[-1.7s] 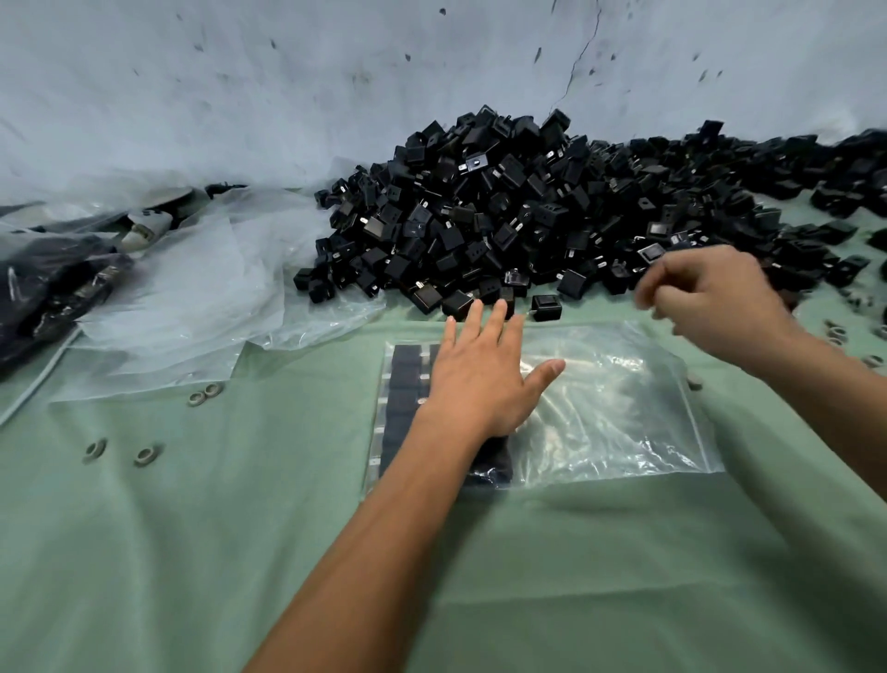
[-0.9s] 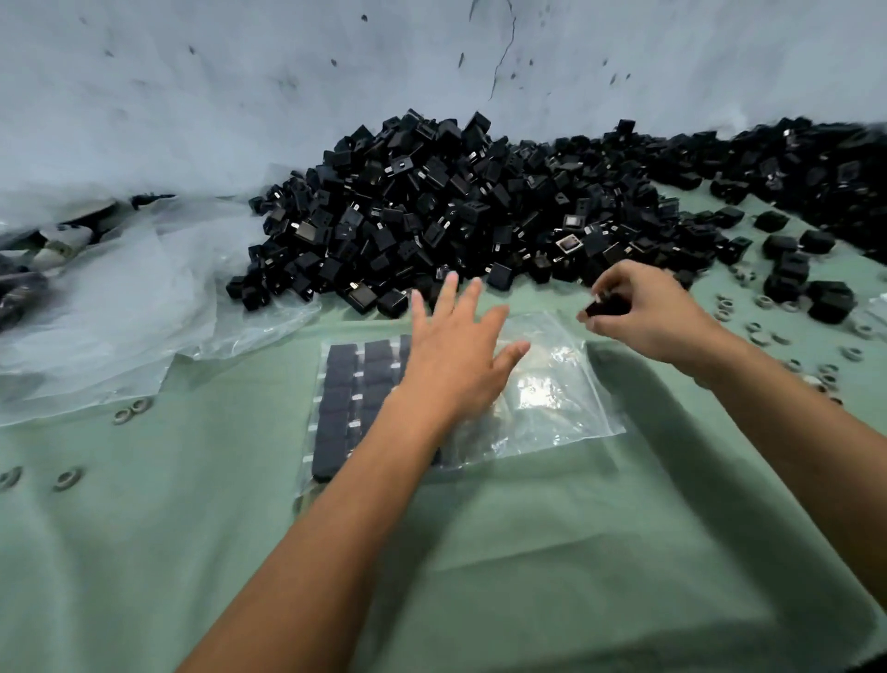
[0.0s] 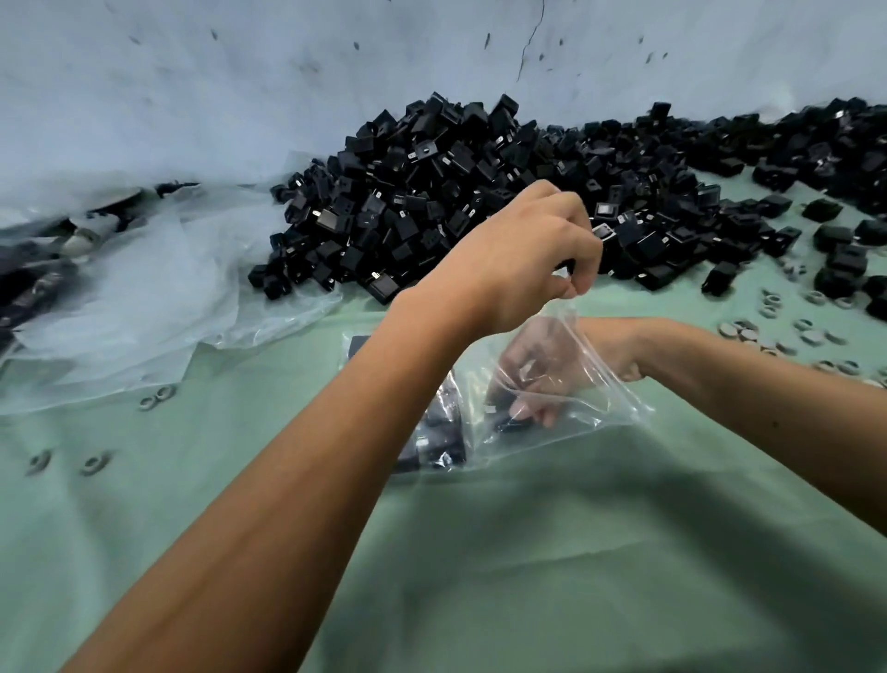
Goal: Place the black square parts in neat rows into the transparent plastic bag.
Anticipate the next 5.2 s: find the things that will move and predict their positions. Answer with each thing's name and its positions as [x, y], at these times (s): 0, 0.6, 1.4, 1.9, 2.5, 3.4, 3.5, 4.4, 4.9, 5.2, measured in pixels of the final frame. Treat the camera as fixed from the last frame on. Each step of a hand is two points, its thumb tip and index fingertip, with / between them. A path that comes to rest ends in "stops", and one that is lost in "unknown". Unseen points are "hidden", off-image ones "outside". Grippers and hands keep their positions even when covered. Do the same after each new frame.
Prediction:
black square plug part: [506, 407] [493, 433] [490, 421] [486, 433] [491, 434] stops
black square plug part: [461, 287] [461, 287] [461, 287] [461, 287] [461, 287] [461, 287] [461, 287] [634, 357] [548, 383] [505, 391]
left hand: [566, 285]/[577, 286] [440, 311]/[437, 317] [445, 320]/[439, 327] [446, 319]/[440, 327] [448, 315]/[439, 325] [527, 365]/[479, 319] [525, 368]/[481, 319] [552, 327]/[606, 310] [567, 313]/[578, 311] [563, 299]/[576, 297]
right hand: [507, 413]/[492, 402] [500, 435]/[492, 423] [492, 402]/[469, 398] [503, 422]/[497, 421] [503, 433]/[482, 425] [491, 280]/[482, 279] [460, 297]/[452, 274] [628, 380]/[616, 347] [564, 397]/[551, 375] [515, 402]/[510, 390]

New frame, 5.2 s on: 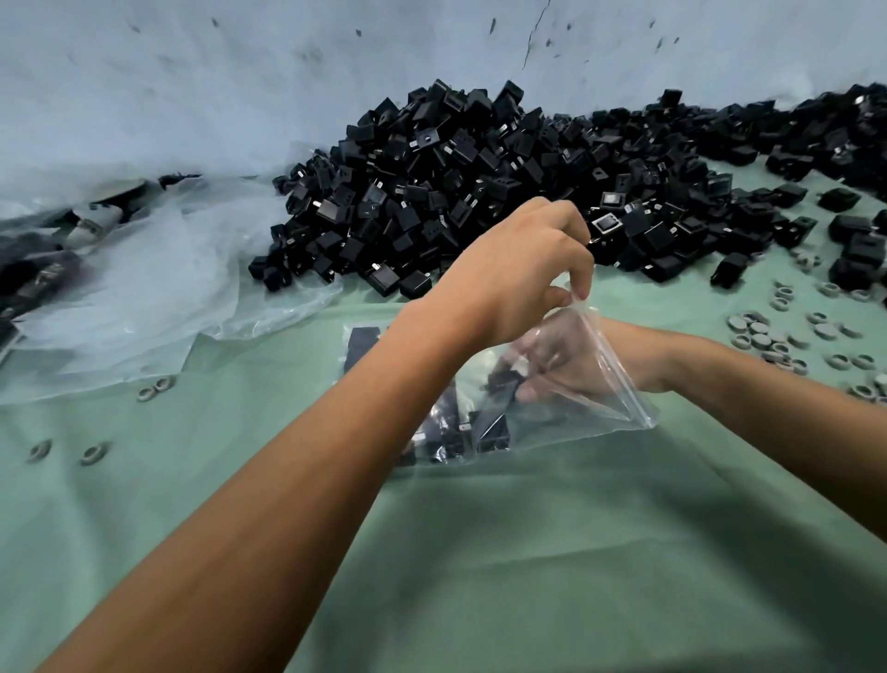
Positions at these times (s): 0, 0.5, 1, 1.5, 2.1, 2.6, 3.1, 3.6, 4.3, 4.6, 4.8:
black square plug part: [504, 384] [489, 399] stops
black square plug part: [414, 284] [414, 284] [414, 284] [414, 284] [415, 270] [631, 287] [589, 354] [505, 362] [481, 366] stops
left hand: [564, 290]/[578, 288] [517, 284]/[519, 262] [466, 307]/[467, 317] [477, 313]/[471, 318] [468, 316]/[460, 319] [491, 293]/[469, 320] [565, 315]/[578, 308] [579, 281]/[588, 277] [446, 306]/[452, 311] [448, 301]/[450, 309] [461, 299]/[452, 308]
right hand: [514, 395]/[509, 384] [487, 391]/[488, 390] [512, 371]/[505, 383] [543, 238]/[537, 250] [406, 294]/[407, 286] [631, 300]/[610, 272] [598, 375]/[589, 346] [514, 366]/[499, 354] [479, 361]/[472, 356] [473, 363]/[468, 360] [494, 354]/[481, 348]

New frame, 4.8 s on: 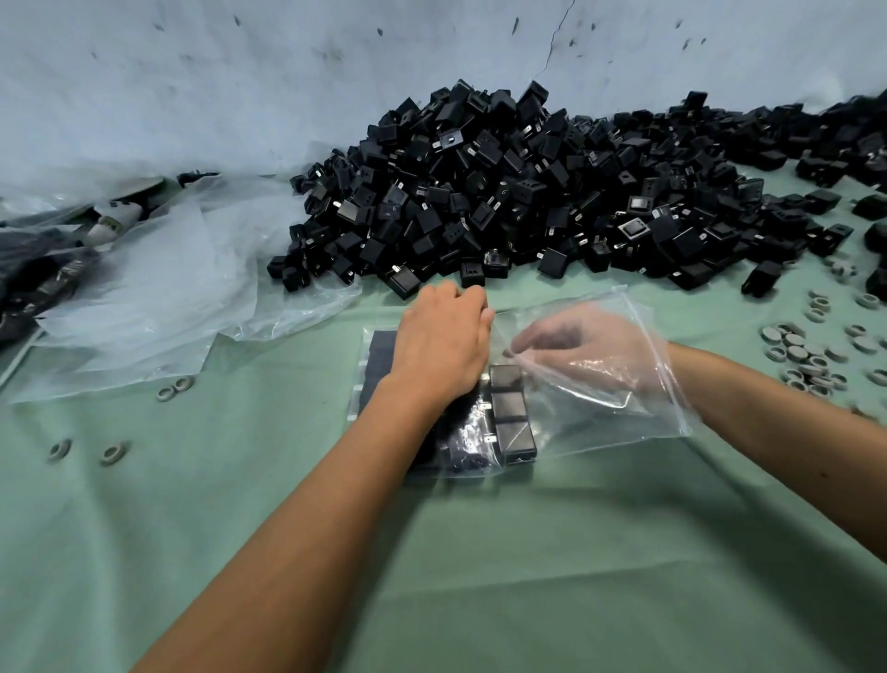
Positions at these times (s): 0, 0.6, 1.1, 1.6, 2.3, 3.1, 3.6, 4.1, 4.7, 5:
black square plug part: [403, 282] [403, 282] [397, 282] [670, 307] [546, 353] [521, 356] [504, 356] stops
left hand: [486, 304]/[476, 313] [502, 317]/[478, 318] [483, 339]/[472, 319] [504, 274]/[484, 311] [580, 302]/[619, 275] [482, 259]/[498, 251] [480, 261]/[489, 253] [523, 322]/[538, 308] [469, 325]/[467, 321] [470, 312]/[463, 308]
right hand: [520, 361]/[506, 355] [575, 246]/[563, 252] [388, 303]/[381, 285] [663, 322]/[656, 294] [580, 363]/[571, 341] [544, 358]/[516, 337] [547, 356]/[515, 334] [538, 366]/[507, 338] [627, 340]/[619, 342] [657, 272]/[615, 271]

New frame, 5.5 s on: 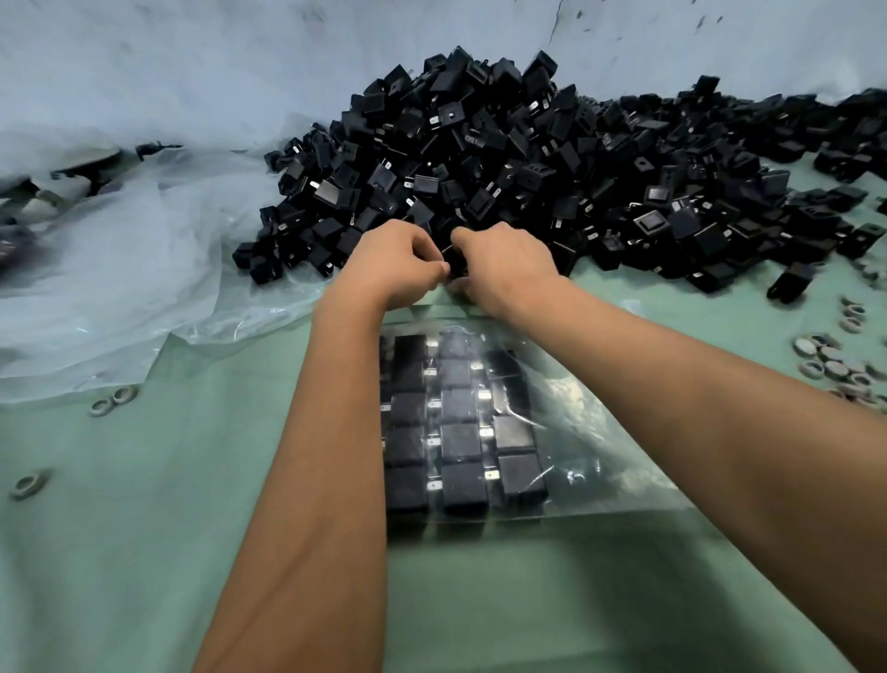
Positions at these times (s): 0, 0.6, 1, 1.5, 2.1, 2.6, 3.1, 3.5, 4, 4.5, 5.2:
black square plug part: [455, 261] [689, 268] [656, 385] [661, 361] [694, 327] [685, 344] [644, 355] [592, 369] [552, 364] [555, 366] hidden
left hand: [444, 266]/[445, 273] [583, 308]/[641, 292] [596, 327]/[625, 327] [590, 320]/[614, 319] [607, 333]/[639, 342] [615, 329]/[627, 316] [602, 327]/[608, 317] [628, 305]/[636, 292] [618, 298]/[626, 290] [502, 317]/[502, 312] [498, 362]/[506, 351]
right hand: [456, 280]/[466, 252] [706, 244]/[694, 275] [636, 301]/[636, 327] [636, 328]/[634, 333] [655, 289]/[666, 311] [638, 321]/[653, 336] [612, 390]/[629, 347] [607, 386]/[584, 351] [564, 385]/[552, 351] [564, 380]/[552, 372] unknown

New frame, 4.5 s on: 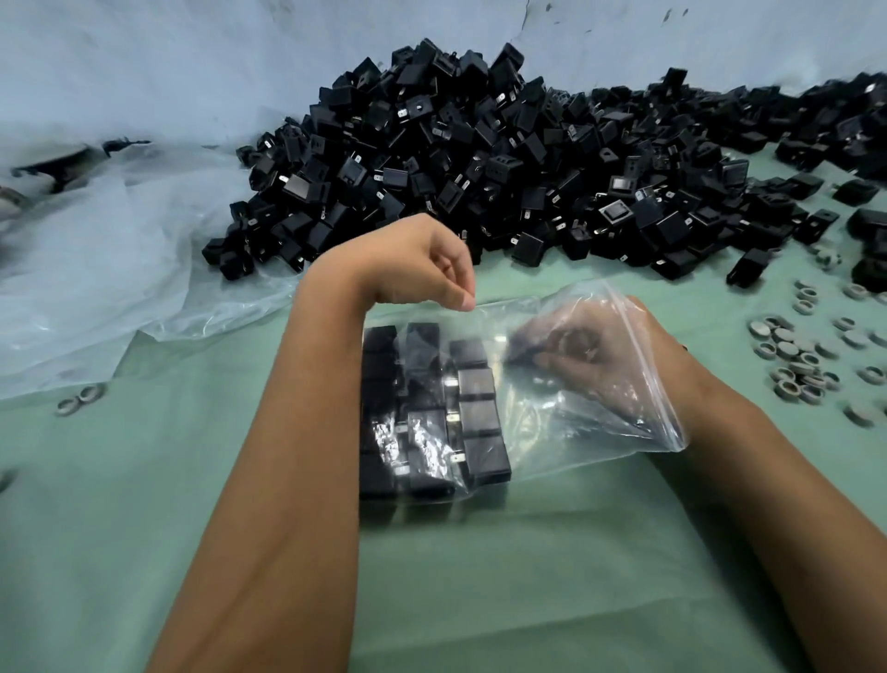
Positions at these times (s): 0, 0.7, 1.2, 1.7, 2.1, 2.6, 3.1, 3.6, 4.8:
black square plug part: [521, 352] hidden hidden [466, 330] stops
black square plug part: [527, 250] [527, 250] [527, 250] [527, 250] [527, 250] [527, 250] [527, 250] [640, 251] [548, 434]
left hand: [468, 306]/[468, 301] [466, 350]/[473, 339] [454, 300]/[475, 303] [461, 308]/[473, 303] [460, 306]/[471, 301] [472, 319]/[481, 316] [482, 326]/[491, 314] [575, 325]/[633, 318] [594, 327]/[611, 321]

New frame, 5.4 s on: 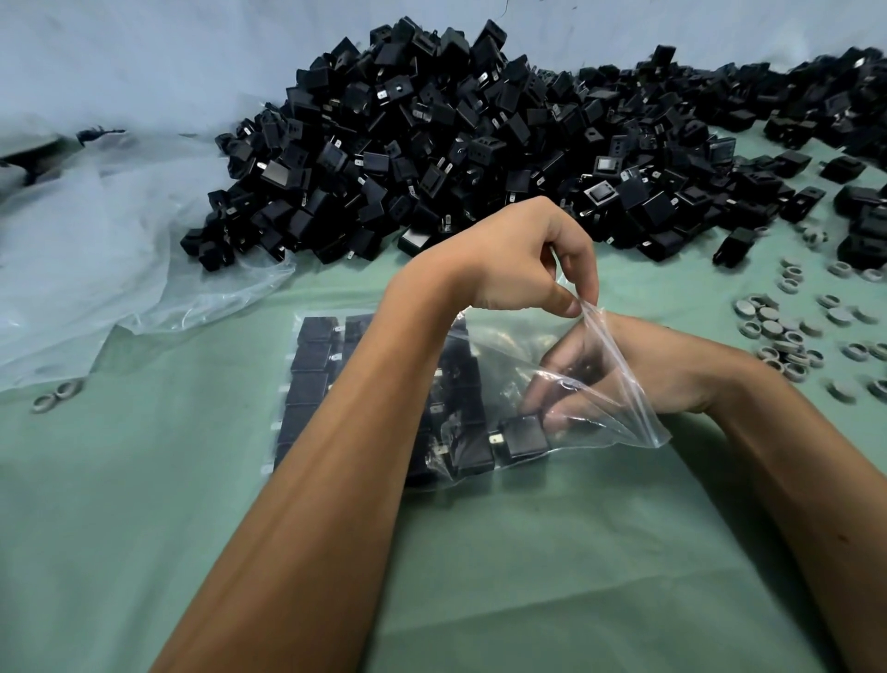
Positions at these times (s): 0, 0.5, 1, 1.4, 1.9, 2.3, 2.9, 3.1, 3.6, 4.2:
black square plug part: [661, 244] [646, 251] [633, 257] [581, 337] [525, 383] [522, 393] [517, 395] stops
left hand: [572, 312]/[591, 303] [566, 326]/[581, 317] [561, 323]/[575, 314] [557, 310]/[577, 304] [534, 269]/[541, 263] [520, 261]/[525, 260] [515, 259]/[520, 260] [502, 260]/[506, 259] [420, 271]/[422, 270] [418, 269]/[418, 269]
right hand: [541, 417]/[524, 405] [629, 255]/[619, 248] [606, 261]/[602, 247] [576, 366]/[549, 334] [532, 382]/[526, 365] [524, 383]/[513, 380] [512, 385]/[507, 389] [526, 410]/[496, 371] [539, 448]/[520, 392] [534, 381]/[521, 390]

